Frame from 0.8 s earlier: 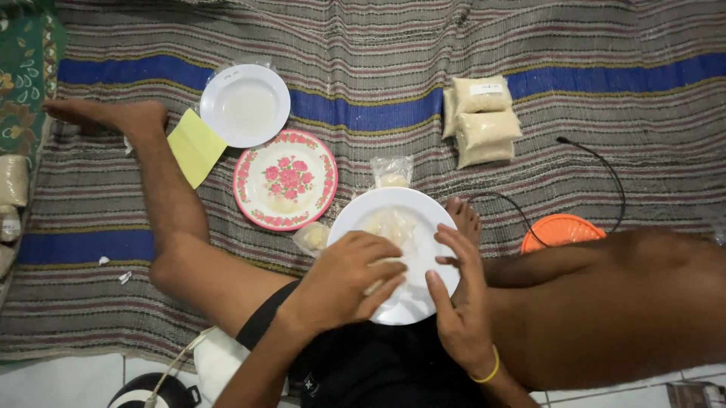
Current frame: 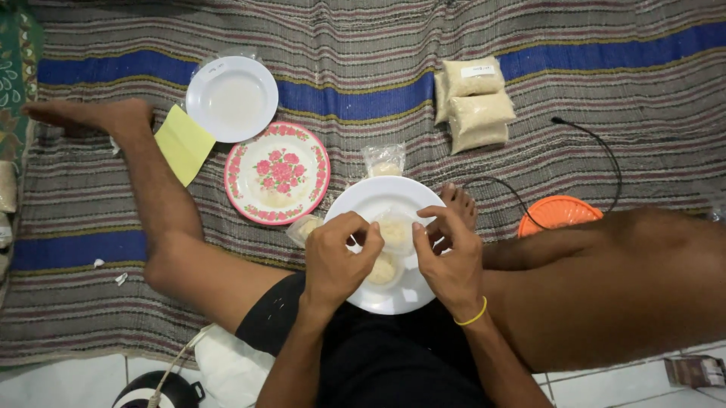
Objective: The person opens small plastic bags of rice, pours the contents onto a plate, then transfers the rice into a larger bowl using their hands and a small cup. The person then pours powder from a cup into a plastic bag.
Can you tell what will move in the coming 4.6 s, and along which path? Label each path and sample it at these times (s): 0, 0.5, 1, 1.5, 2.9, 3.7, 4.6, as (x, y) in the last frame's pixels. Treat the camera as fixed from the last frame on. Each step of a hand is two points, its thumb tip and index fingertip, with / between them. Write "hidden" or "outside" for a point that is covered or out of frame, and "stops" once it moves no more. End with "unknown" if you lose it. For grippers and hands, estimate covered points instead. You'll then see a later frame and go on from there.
small clear plastic cup: (382, 269) (380, 267) (356, 267) (354, 271) (354, 236) (379, 223) (385, 219)
small clear plastic bag of rice: (394, 232) (396, 232) (392, 234) (392, 233) (383, 247) (401, 246) hidden
left hand: (377, 225)/(369, 245) (371, 260)/(363, 249) (339, 271)/(334, 257) (335, 269)/(336, 256) (334, 237)/(344, 203) (407, 244)/(366, 185) (415, 241)/(369, 184)
right hand: (419, 226)/(419, 217) (410, 226)/(428, 229) (409, 236)/(412, 233) (407, 239)/(401, 234) (392, 235)/(395, 232) (387, 239)/(403, 220) (380, 244)/(401, 217)

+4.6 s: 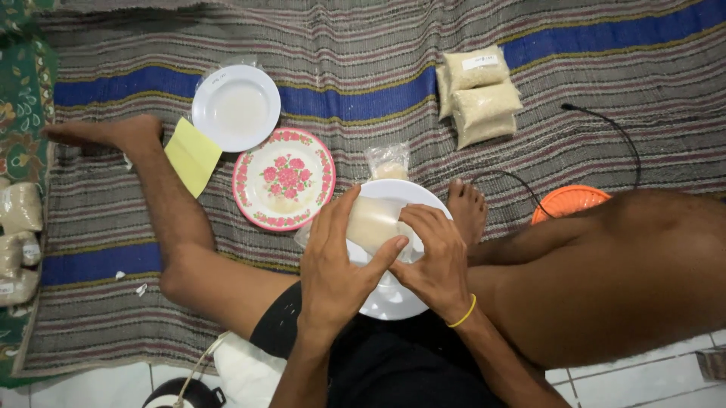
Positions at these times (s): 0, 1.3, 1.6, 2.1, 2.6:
small clear plastic cup: (375, 223) (391, 235) (388, 239) (336, 268) hidden
left hand: (407, 243)/(358, 188) (415, 264)/(382, 200) (409, 266)/(374, 204) (348, 278)/(341, 246) (394, 277)/(378, 266)
right hand: (377, 247)/(396, 219) (385, 263)/(401, 216) (384, 264)/(399, 217) (402, 235)/(410, 222) (400, 237)/(411, 215)

